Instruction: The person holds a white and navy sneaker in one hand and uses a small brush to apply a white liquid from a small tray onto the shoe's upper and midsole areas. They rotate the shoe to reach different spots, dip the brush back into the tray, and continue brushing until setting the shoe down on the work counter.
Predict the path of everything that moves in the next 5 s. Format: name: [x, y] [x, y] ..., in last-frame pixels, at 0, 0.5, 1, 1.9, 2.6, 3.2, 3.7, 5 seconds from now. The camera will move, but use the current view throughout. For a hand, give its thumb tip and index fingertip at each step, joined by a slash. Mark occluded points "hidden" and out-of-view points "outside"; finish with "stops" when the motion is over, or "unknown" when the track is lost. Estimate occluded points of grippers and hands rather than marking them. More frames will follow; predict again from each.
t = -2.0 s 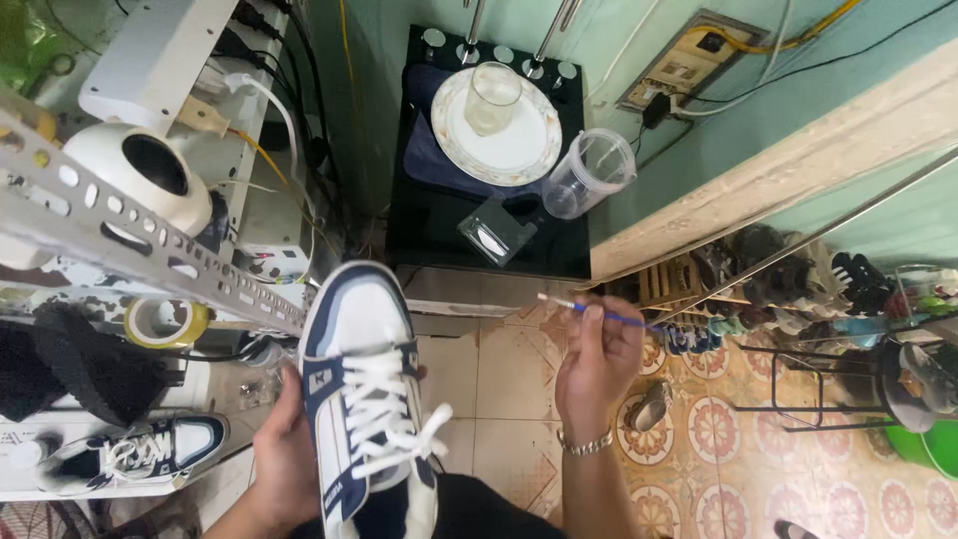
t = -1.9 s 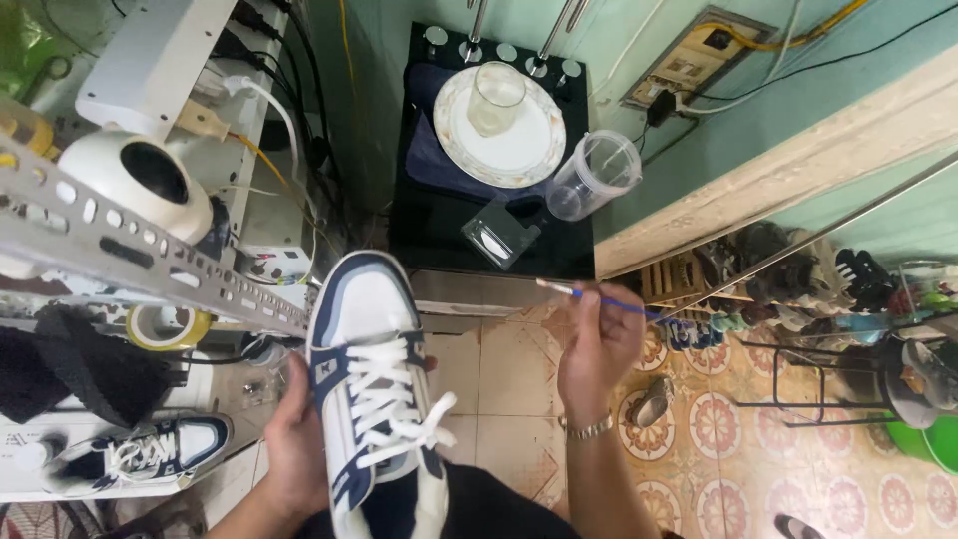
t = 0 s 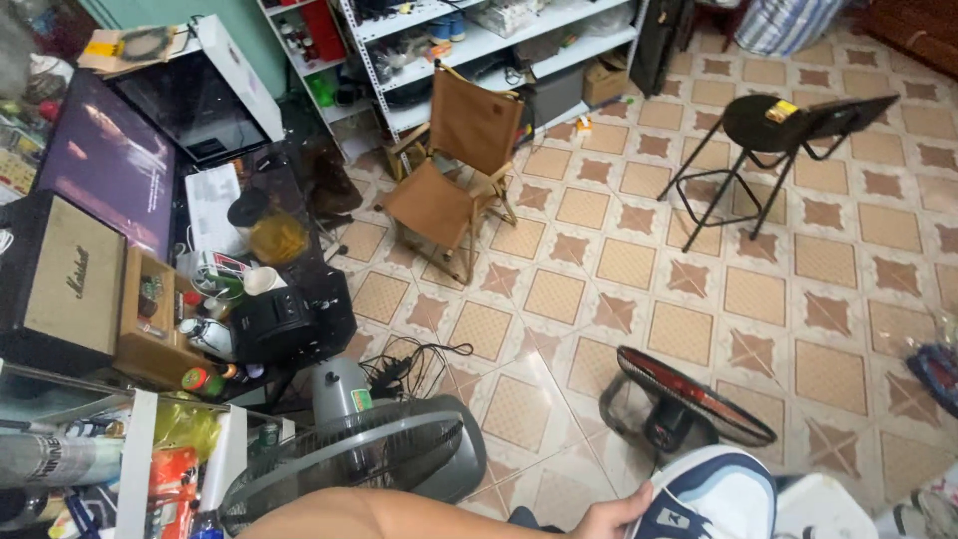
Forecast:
white and navy sneaker: [707, 512] outside outside outside outside outside outside outside

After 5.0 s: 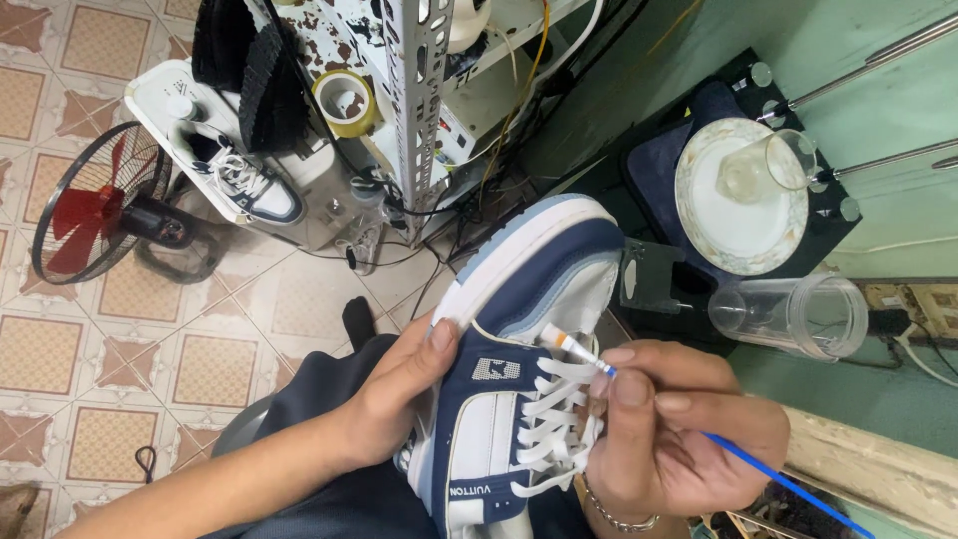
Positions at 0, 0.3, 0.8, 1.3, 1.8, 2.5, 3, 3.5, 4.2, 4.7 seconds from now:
white and navy sneaker: [506, 377] [509, 375] [508, 378] [508, 384] [505, 383] [501, 382] [494, 381] [540, 390] [534, 382] [521, 382]
small blue paintbrush: [696, 428] [699, 431] [680, 435] [706, 428] [712, 419] [703, 427] [741, 342] [696, 326] [768, 377] [669, 417]
left hand: [448, 323]/[516, 312] [450, 324]/[518, 313] [449, 325]/[514, 308] [449, 334]/[519, 314] [439, 334]/[504, 323] [439, 331]/[505, 335] [451, 383]/[477, 320] [557, 434]/[542, 291] [541, 413]/[529, 299] [532, 410]/[527, 289]
right hand: [644, 364]/[697, 385] [641, 366]/[698, 385] [609, 377]/[675, 397] [655, 368]/[711, 383] [648, 359]/[702, 380] [654, 371]/[703, 384] [714, 309]/[737, 327] [657, 296]/[677, 308] [742, 348]/[762, 373] [613, 384]/[659, 395]

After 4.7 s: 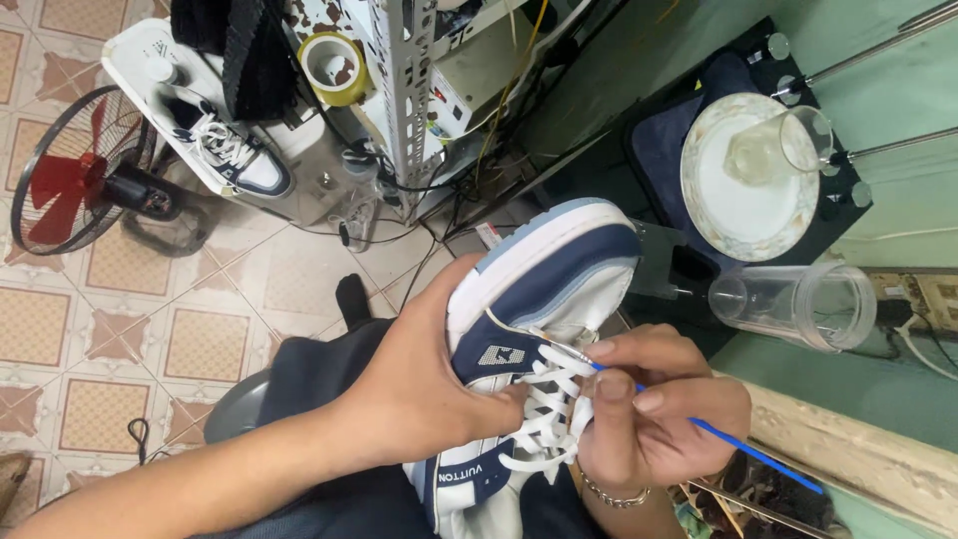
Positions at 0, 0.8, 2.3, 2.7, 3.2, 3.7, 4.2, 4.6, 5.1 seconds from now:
white and navy sneaker: [516, 367] [515, 361] [518, 365] [516, 365] [515, 366] [514, 365] [514, 364] [485, 360] [472, 363]
small blue paintbrush: [671, 407] [667, 407] [663, 439] [665, 440] [665, 442] [671, 439] [672, 444] [802, 386] [702, 310]
left hand: [528, 396]/[525, 271] [527, 394]/[525, 273] [527, 401]/[527, 275] [524, 401]/[525, 279] [524, 403]/[526, 281] [522, 402]/[522, 274] [522, 402]/[521, 276] [484, 389]/[485, 270] [459, 407]/[474, 276]
right hand: [613, 371]/[661, 384] [604, 361]/[653, 379] [589, 381]/[648, 401] [590, 376]/[641, 402] [592, 380]/[648, 405] [597, 378]/[654, 404] [601, 386]/[660, 409] [782, 346]/[798, 380] [672, 280]/[689, 294]

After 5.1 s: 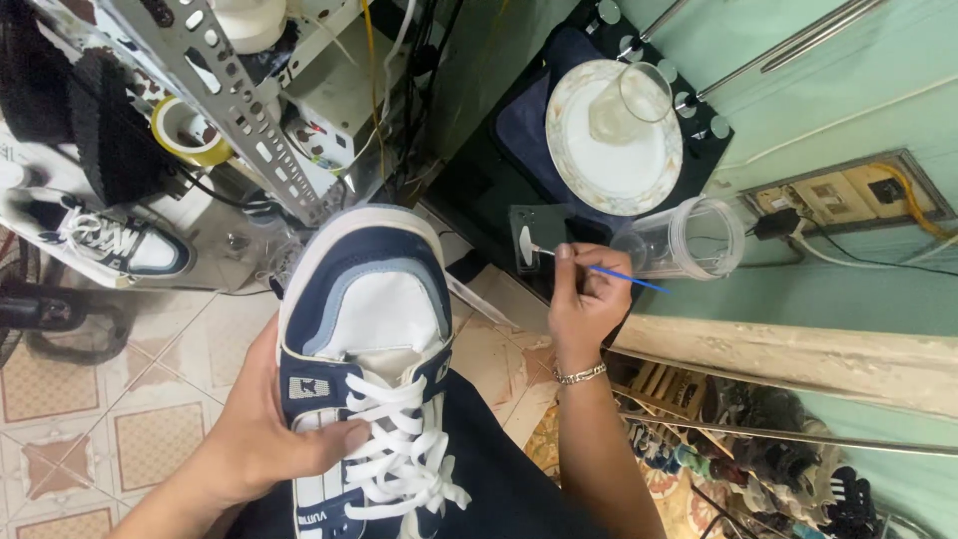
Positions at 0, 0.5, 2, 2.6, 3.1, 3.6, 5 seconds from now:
white and navy sneaker: [367, 386] [374, 375] [382, 388] stops
small blue paintbrush: [599, 269] [595, 264] [537, 338] [538, 373] [549, 362] [556, 358] [564, 374]
left hand: [359, 434]/[353, 300] [366, 420]/[358, 291] [385, 421]/[374, 287] [390, 425]/[376, 286] [388, 424]/[377, 287] [389, 423]/[374, 287] [391, 426]/[370, 287]
right hand: [566, 250]/[583, 258] [567, 248]/[586, 256] [469, 311]/[514, 317] [468, 337]/[517, 340] [476, 321]/[527, 336] [485, 308]/[535, 322] [492, 315]/[542, 337]

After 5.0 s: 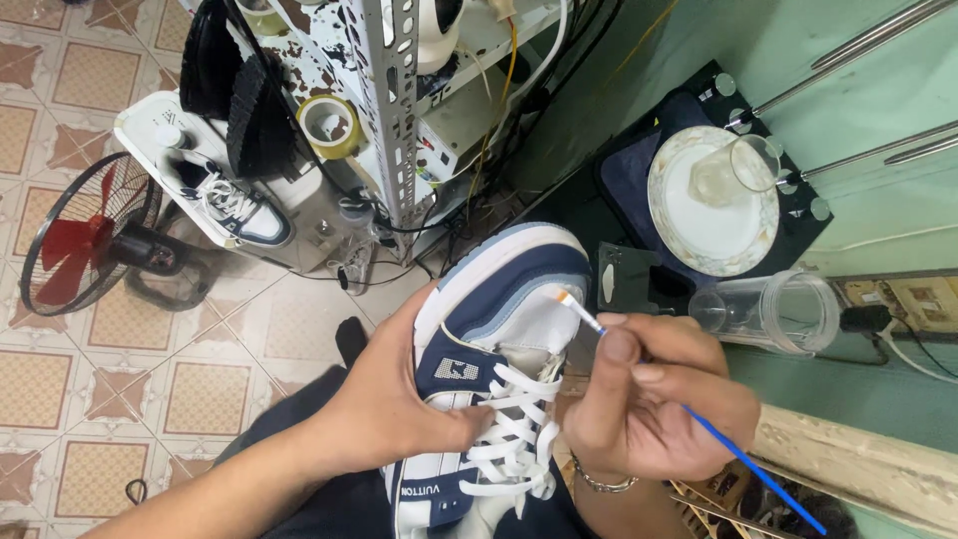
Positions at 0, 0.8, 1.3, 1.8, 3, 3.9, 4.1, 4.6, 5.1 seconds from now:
white and navy sneaker: [486, 385] [481, 381] [481, 381] [465, 376] [266, 397] [397, 345] [415, 346] [391, 365] [393, 368]
small blue paintbrush: [683, 404] [645, 409] [642, 422] [713, 407] [673, 326] [684, 381] [562, 411] [503, 415] [502, 416]
left hand: [489, 416]/[485, 285] [486, 414]/[487, 290] [485, 414]/[487, 289] [468, 414]/[472, 293] [28, 235]/[192, 253] [227, 311]/[326, 266] [272, 323]/[362, 272] [273, 355]/[372, 290] [273, 367]/[375, 296]
right hand: [614, 334]/[664, 365] [588, 359]/[639, 382] [581, 358]/[627, 380] [652, 356]/[691, 376] [643, 299]/[657, 312] [667, 363]/[685, 379] [539, 396]/[581, 396] [455, 401]/[492, 397] [446, 396]/[485, 394]

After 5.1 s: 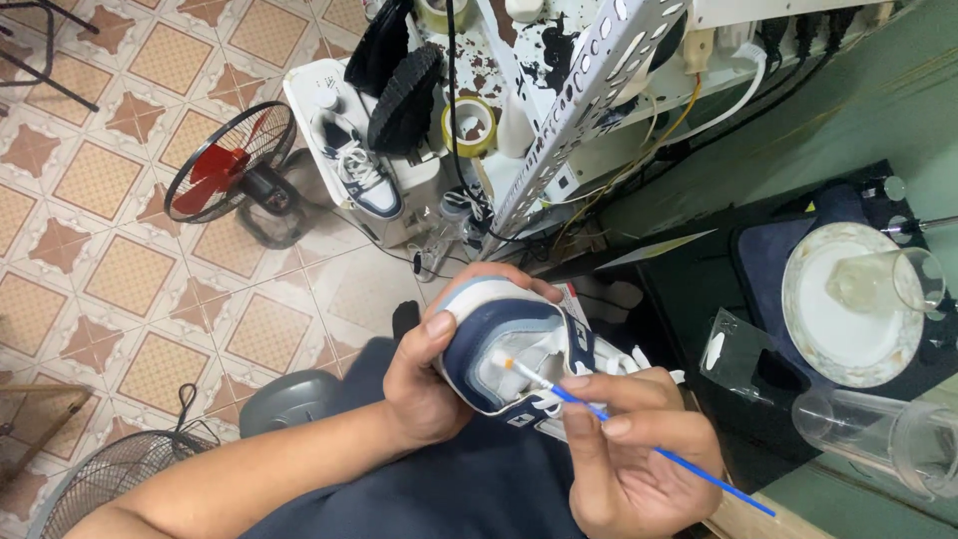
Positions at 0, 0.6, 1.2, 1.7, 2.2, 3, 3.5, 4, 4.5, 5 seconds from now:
white and navy sneaker: [539, 355] [541, 356] [541, 357] [540, 357] [537, 358] [533, 357] [532, 355] [530, 353] [523, 350] [512, 345]
small blue paintbrush: [633, 434] [636, 430] [638, 423] [638, 423] [640, 426] [642, 439] [627, 438] [626, 437] [626, 433] [615, 418]
left hand: [441, 320]/[525, 280] [442, 324]/[528, 282] [444, 328]/[528, 283] [442, 329]/[527, 287] [438, 333]/[524, 287] [434, 331]/[521, 286] [432, 329]/[519, 283] [431, 325]/[516, 282] [428, 323]/[512, 279] [419, 312]/[496, 273]
right hand: [572, 396]/[623, 408] [587, 398]/[635, 406] [588, 389]/[624, 398] [589, 388]/[630, 392] [592, 387]/[637, 397] [594, 388]/[638, 406] [574, 400]/[625, 413] [570, 396]/[616, 410] [559, 388]/[604, 406] [551, 380]/[588, 394]

